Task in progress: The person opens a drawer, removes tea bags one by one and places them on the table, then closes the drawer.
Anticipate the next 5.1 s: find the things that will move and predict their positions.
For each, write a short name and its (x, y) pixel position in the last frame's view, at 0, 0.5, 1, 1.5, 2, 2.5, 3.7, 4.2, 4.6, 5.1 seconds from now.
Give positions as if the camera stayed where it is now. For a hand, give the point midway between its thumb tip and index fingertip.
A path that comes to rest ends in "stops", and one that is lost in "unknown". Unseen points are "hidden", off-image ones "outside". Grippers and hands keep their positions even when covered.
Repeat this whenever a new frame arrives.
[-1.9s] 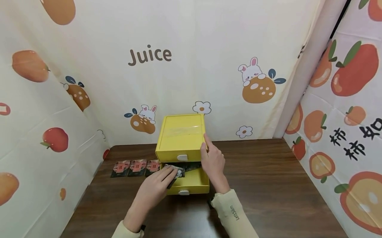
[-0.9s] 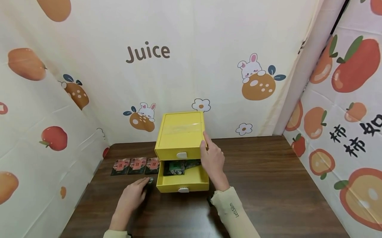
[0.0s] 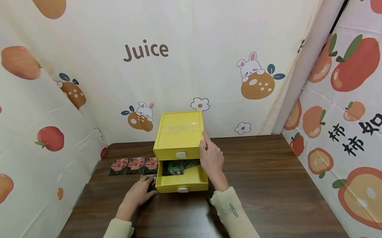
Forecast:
green and black tea bag: (174, 169) (174, 169) (174, 169) (180, 169) (183, 165) (182, 172) (152, 166) (133, 172) (128, 177) (131, 182)
left hand: (155, 186) (155, 186) (153, 178) (180, 177) (179, 175) (182, 175) (153, 171) (129, 177) (127, 181) (131, 185)

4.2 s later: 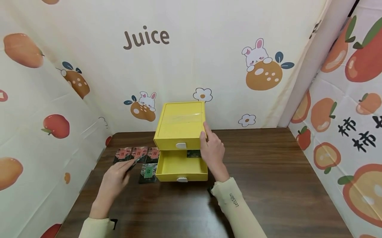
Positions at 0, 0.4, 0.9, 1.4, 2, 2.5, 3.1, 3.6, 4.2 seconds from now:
green and black tea bag: (135, 163) (131, 167) (134, 171) (134, 172) (136, 171) (135, 172) (134, 172) stops
left hand: (130, 167) (129, 170) (133, 174) (135, 173) (137, 172) (136, 171) (146, 163) (190, 165) (197, 163)

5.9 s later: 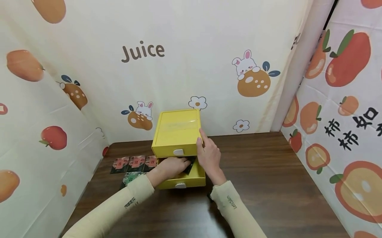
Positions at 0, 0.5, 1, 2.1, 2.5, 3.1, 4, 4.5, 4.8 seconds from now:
green and black tea bag: (189, 165) (189, 167) (160, 166) (117, 181) (116, 180) (116, 180) (112, 181) stops
left hand: (186, 168) (185, 170) (153, 171) (115, 187) (117, 183) (117, 182) (176, 193) (178, 182) (177, 173)

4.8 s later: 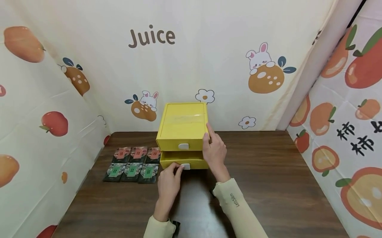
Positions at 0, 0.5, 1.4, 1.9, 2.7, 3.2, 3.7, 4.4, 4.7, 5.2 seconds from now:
dark blue drawer with pull tab: hidden (190, 164) (185, 164) (185, 167) (184, 171) (183, 176) (182, 182) stops
white and black tea bag: hidden hidden hidden hidden (166, 191) (166, 191) (166, 191) (180, 194) (180, 190) (176, 188)
left hand: (182, 168) (183, 159) (187, 171) (186, 173) (184, 183) (182, 194) (183, 204) (184, 187) (179, 186) (177, 179)
right hand: (207, 128) (207, 128) (206, 128) (206, 130) (200, 142) (201, 146) stops

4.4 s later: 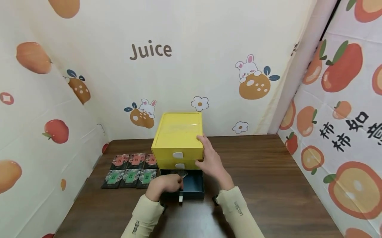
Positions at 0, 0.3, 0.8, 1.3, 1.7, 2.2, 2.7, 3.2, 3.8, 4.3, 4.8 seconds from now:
white and black tea bag: (179, 186) (179, 185) (175, 183) (180, 181) (183, 178) (182, 176) (172, 174) (142, 175) (147, 184) stops
left hand: (182, 188) (177, 188) (175, 181) (181, 182) (182, 181) (183, 183) (168, 187) (139, 189) (142, 199) (147, 204) (148, 203)

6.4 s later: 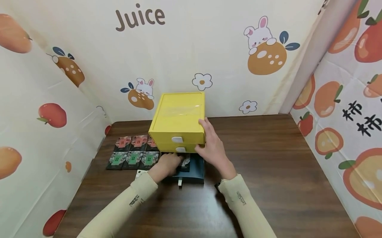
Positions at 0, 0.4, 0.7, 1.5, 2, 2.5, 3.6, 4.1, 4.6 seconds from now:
white and black tea bag: (184, 163) (184, 163) (185, 162) (145, 169) (126, 178) (121, 186) (126, 178) (126, 178) (123, 178)
left hand: (178, 166) (179, 167) (183, 166) (139, 176) (121, 185) (121, 194) (131, 180) (130, 178) (174, 192)

